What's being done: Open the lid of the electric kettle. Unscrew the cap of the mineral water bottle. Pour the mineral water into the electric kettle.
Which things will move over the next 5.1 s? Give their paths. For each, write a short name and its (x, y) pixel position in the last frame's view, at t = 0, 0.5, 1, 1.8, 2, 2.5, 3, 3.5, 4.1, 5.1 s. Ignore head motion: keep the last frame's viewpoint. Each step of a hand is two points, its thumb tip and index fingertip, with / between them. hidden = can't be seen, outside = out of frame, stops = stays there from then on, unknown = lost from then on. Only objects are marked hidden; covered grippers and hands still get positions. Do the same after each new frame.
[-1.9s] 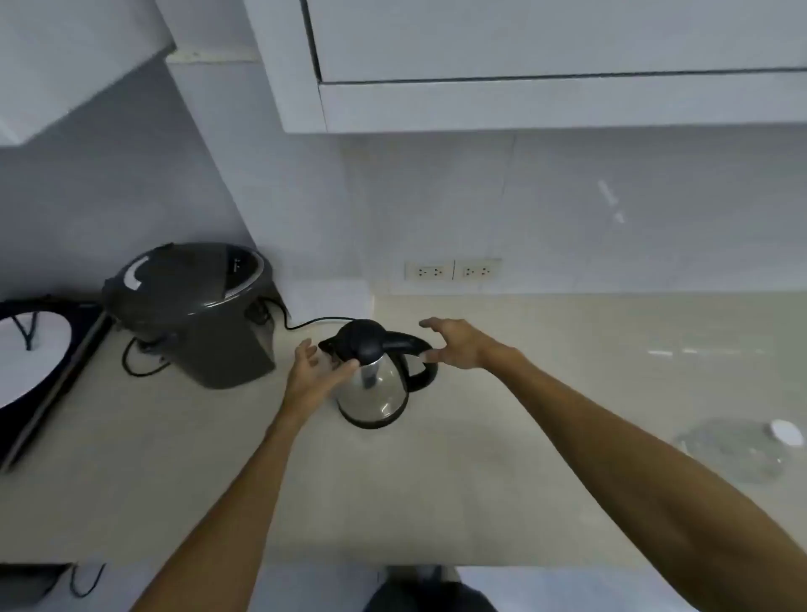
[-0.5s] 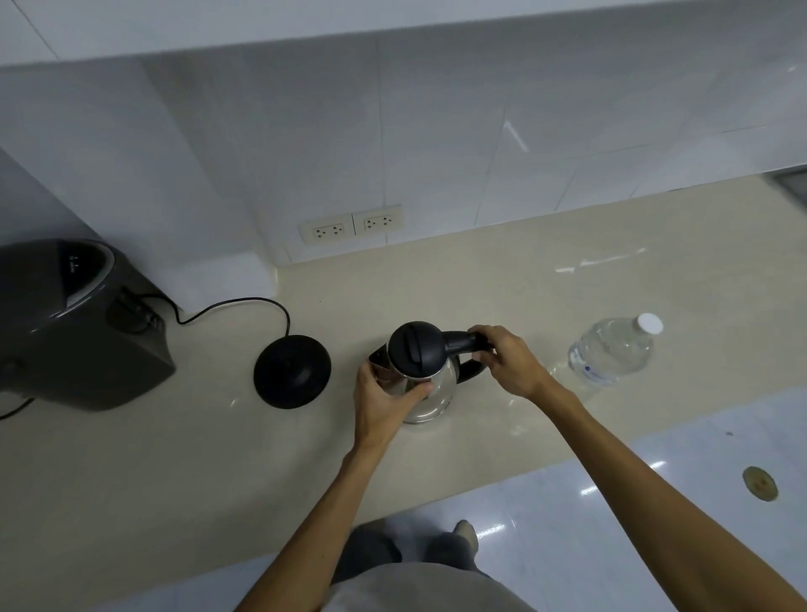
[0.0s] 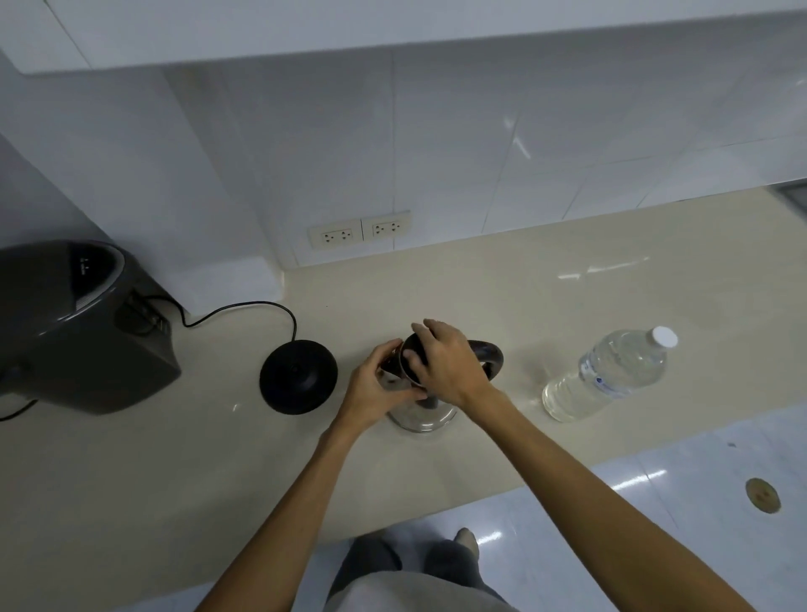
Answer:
clear plastic water bottle: (603, 377) (603, 377) (603, 377) (658, 383) (681, 379) (669, 382) (666, 381) (649, 379) (649, 373) (485, 471)
white bottle cap: (663, 337) (663, 337) (663, 337) (666, 329) (674, 336) (665, 336) (678, 331) (635, 387) (595, 437) (595, 437)
left hand: (427, 396)/(403, 346) (427, 398)/(405, 346) (425, 402)/(399, 358) (607, 427)/(577, 373) (644, 396)/(603, 331) (638, 393)/(615, 338) (640, 397)/(610, 336) (608, 402)/(588, 346) (600, 409)/(583, 367) (489, 467)/(481, 430)
right hand: (415, 351)/(421, 333) (441, 318)/(439, 311) (498, 319)/(497, 301) (647, 326)/(664, 317) (648, 335)/(694, 345) (662, 357)/(644, 313) (671, 344)/(671, 320) (591, 442)/(594, 433) (615, 398)/(633, 341) (474, 434)/(497, 384)

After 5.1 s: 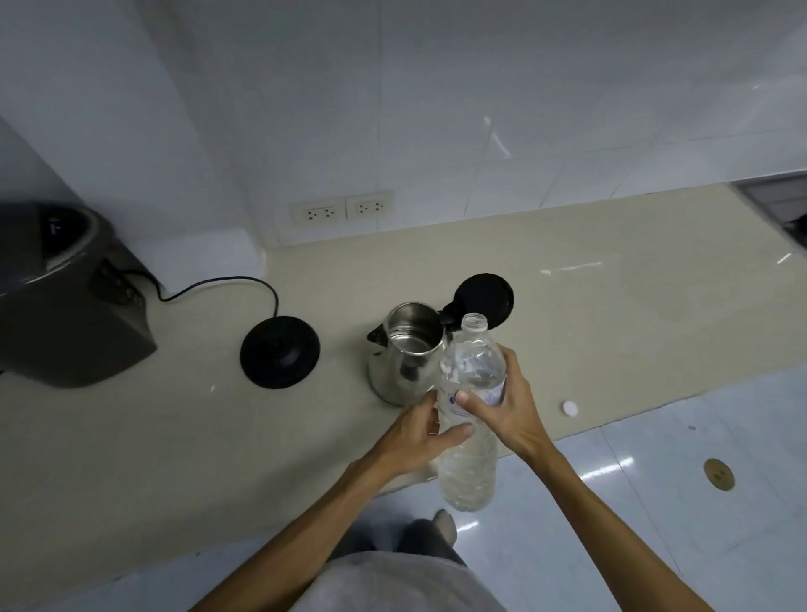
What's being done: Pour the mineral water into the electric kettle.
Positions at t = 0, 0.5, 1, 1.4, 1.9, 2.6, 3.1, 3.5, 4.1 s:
clear plastic water bottle: (470, 414) (437, 452) (451, 455) (461, 460) (464, 464) (464, 469) (467, 472) stops
left hand: (472, 426)/(464, 394) (424, 422)/(429, 423) (431, 421)/(435, 430) (442, 424)/(444, 431) (442, 424)/(444, 435) (441, 426)/(440, 431) (445, 427)/(443, 435) stops
right hand: (459, 391)/(480, 347) (422, 373)/(434, 367) (428, 366)/(437, 377) (432, 366)/(436, 377) (435, 361)/(430, 382) (432, 363)/(432, 384) (435, 365)/(434, 387) (432, 365)/(432, 391) (433, 366)/(432, 394)

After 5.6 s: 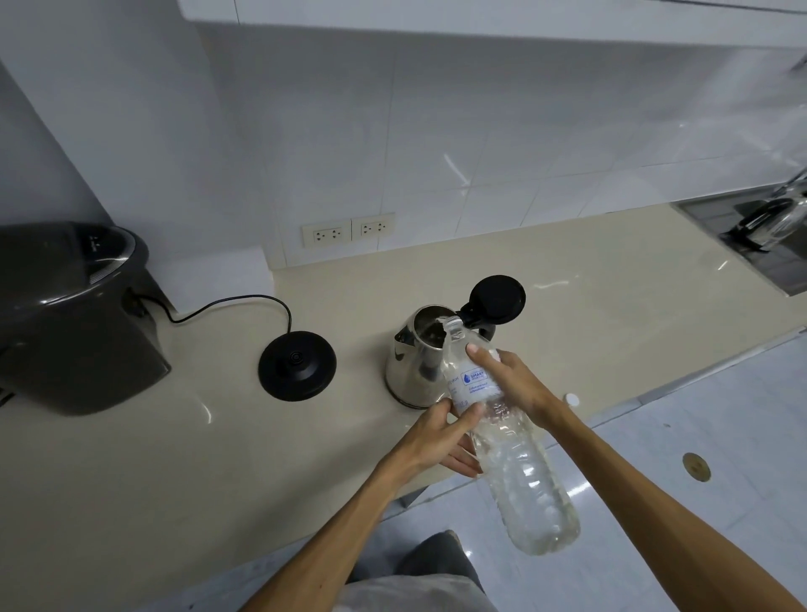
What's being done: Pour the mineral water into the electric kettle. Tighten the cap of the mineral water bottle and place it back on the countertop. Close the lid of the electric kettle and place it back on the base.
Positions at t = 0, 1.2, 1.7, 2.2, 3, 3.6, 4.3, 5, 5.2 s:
clear plastic water bottle: (504, 439) (554, 341) (543, 348) (549, 344) (561, 337) (558, 337) (562, 341) (575, 332) (575, 332)
white bottle cap: (571, 400) (571, 400) (571, 400) (598, 366) (622, 285) (615, 282) (619, 283) stops
left hand: (484, 403)/(475, 413) (583, 351)/(560, 326) (581, 351)/(558, 325) (589, 350)/(568, 319) (622, 322)/(593, 285) (618, 324)/(585, 288) (586, 368)/(555, 337) (424, 379)/(384, 353) (431, 369)/(385, 333)
right hand: (467, 345)/(464, 371) (587, 334)/(600, 296) (585, 368)/(577, 333) (590, 370)/(584, 358) (633, 290)/(610, 284) (610, 283)/(619, 275) (595, 273)/(620, 275) (492, 286)/(494, 266) (451, 312)/(444, 280)

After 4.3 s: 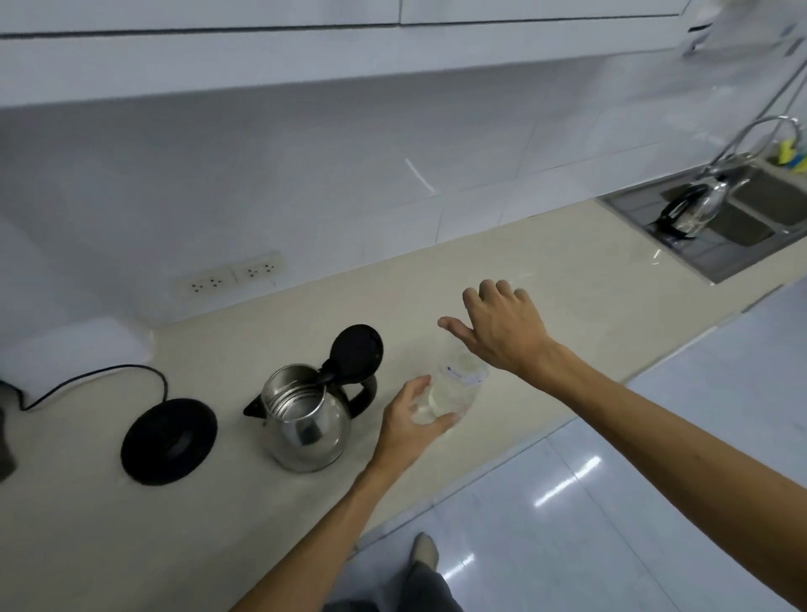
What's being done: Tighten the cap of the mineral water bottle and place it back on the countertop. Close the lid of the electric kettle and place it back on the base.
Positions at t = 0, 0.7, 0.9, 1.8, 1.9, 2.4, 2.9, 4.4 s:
steel electric kettle with black lid and handle: (306, 416) (304, 421) (309, 419) (310, 421) (311, 420) (310, 419) (314, 417) (161, 416)
clear plastic water bottle: (458, 377) (470, 366) stops
left hand: (459, 419)/(433, 382) (280, 455)/(238, 427) (288, 441)/(243, 401) (301, 439)/(268, 398) (302, 437)/(268, 398) (302, 442)/(265, 399) (309, 434)/(270, 404) (116, 432)/(78, 403)
right hand: (443, 319)/(481, 314) (334, 346)/(342, 320) (286, 383)/(284, 343) (261, 396)/(273, 377) (262, 397)/(274, 375) (289, 368)/(300, 336) (339, 385)/(341, 369) (165, 379)/(173, 363)

